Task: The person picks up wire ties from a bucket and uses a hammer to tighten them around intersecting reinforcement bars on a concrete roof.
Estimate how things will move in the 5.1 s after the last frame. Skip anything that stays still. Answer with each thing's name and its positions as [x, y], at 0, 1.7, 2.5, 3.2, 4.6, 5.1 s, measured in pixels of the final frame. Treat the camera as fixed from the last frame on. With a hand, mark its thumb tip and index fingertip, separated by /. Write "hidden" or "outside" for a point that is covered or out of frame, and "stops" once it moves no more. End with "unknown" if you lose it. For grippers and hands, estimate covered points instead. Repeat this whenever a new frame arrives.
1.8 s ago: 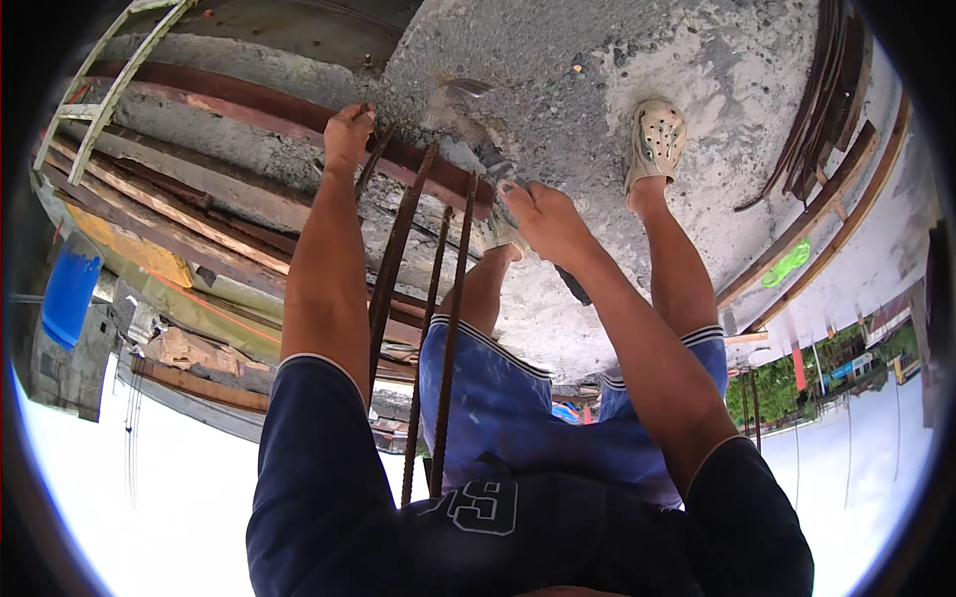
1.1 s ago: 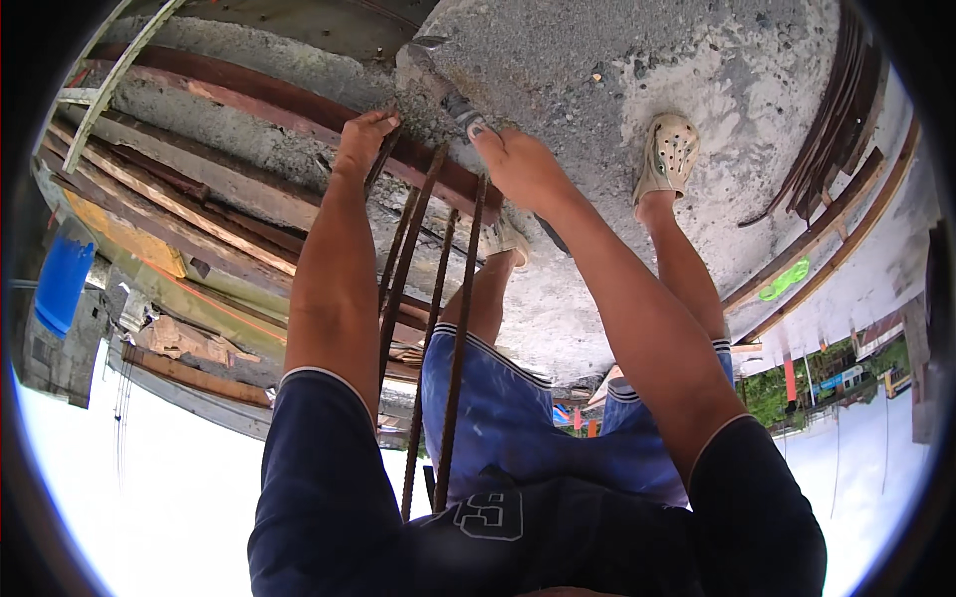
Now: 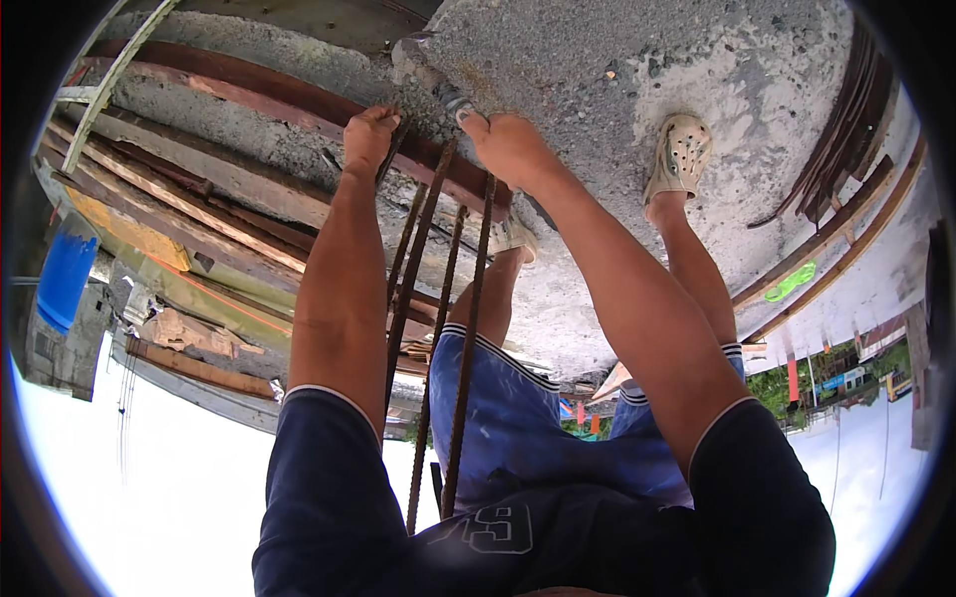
claw hammer with black wrapped handle: [465, 119] [421, 147] [552, 23] [438, 162] [383, 24] [421, 2]
left hand: [397, 114]/[397, 109] [362, 154]/[345, 147] [351, 142]/[339, 137] [353, 148]/[342, 143] [351, 127]/[357, 126] [343, 132]/[350, 130]
right hand: [471, 111]/[491, 145] [463, 132]/[470, 167] [520, 33]/[505, 67] [461, 146]/[482, 177] [402, 47]/[437, 49] [382, 8]/[421, 26]

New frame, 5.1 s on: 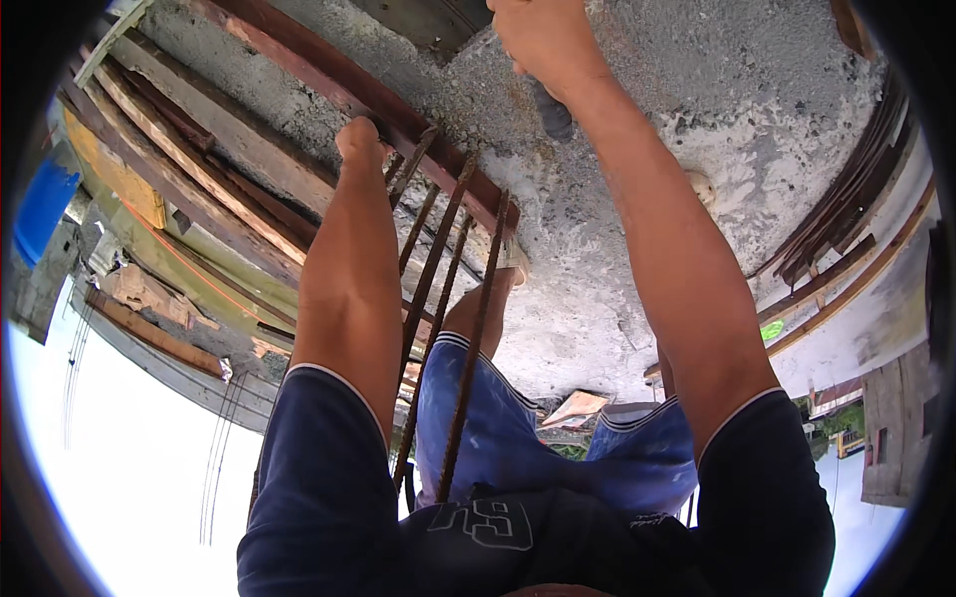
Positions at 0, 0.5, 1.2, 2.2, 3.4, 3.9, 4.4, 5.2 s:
claw hammer with black wrapped handle: [511, 15] [573, 24] [528, 175] [691, 234] [620, 258] [602, 235] [598, 222] [591, 228]
left hand: [367, 120]/[373, 119] [361, 121]/[367, 119] [373, 116]/[378, 115] [391, 82]/[387, 80] [471, 122]/[472, 120] [454, 102]/[452, 102] [446, 109]/[443, 109] [484, 150]/[484, 150]
right hand: [478, 9]/[498, 37] [546, 26]/[541, 69] [523, 160]/[526, 191] [695, 221]/[672, 244] [622, 252]/[605, 274] [612, 229]/[588, 256] [604, 216]/[584, 246] [596, 222]/[576, 251]

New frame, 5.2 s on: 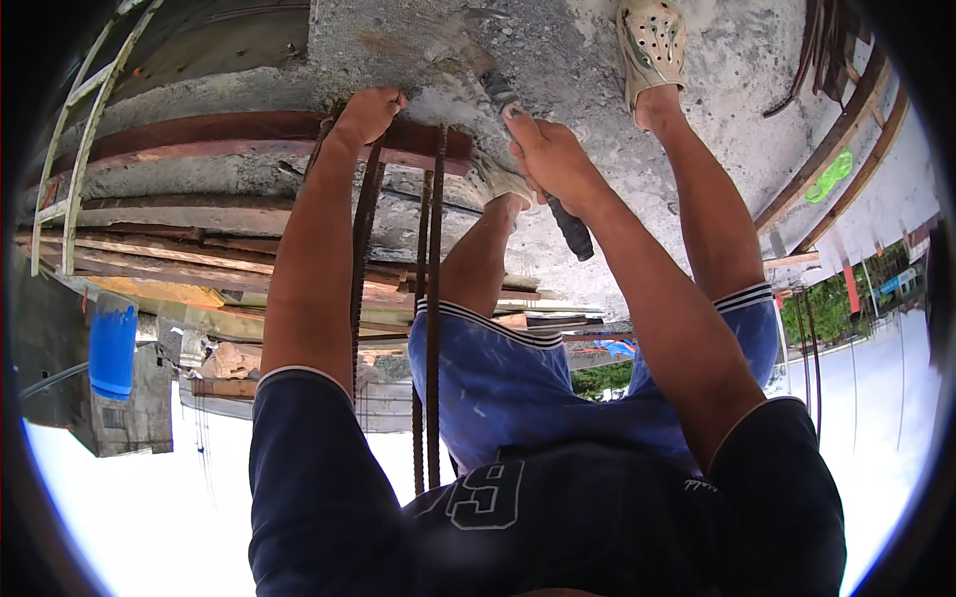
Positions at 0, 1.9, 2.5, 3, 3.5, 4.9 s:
claw hammer with black wrapped handle: [514, 116] [535, 101] [469, 153] [484, 151] [479, 148] [547, 51]
left hand: [395, 100]/[399, 100] [447, 152]/[441, 164] [446, 149]/[444, 153] [455, 147]/[451, 148] [449, 151]/[447, 153] [453, 156]/[452, 157]
right hand: [511, 107]/[516, 151] [525, 92]/[530, 107] [457, 152]/[475, 178] [508, 97]/[508, 123] [462, 156]/[480, 184] [545, 31]/[533, 69]

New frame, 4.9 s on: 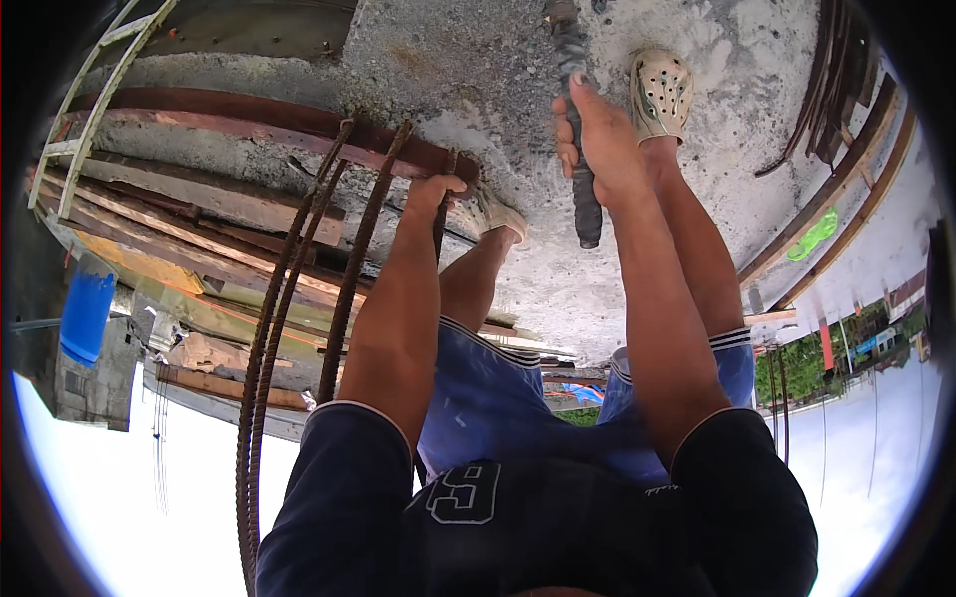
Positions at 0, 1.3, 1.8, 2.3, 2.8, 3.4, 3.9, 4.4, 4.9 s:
claw hammer with black wrapped handle: [575, 93] [510, 171] [503, 157] [497, 153] [607, 145] [494, 184] [523, 163] [547, 181] [551, 138]
left hand: [462, 178]/[460, 180] [488, 166]/[486, 166] [474, 175]/[473, 171] [473, 168]/[472, 169] [432, 159]/[426, 154] [395, 152]/[411, 156] [391, 159]/[400, 164] [393, 158]/[402, 162] [382, 174]/[410, 174]
right hand: [577, 74]/[558, 107] [498, 167]/[507, 180] [494, 155]/[506, 165] [500, 145]/[509, 158] [608, 132]/[584, 140] [486, 171]/[477, 195] [507, 160]/[502, 184] [546, 172]/[526, 190] [539, 123]/[530, 148]

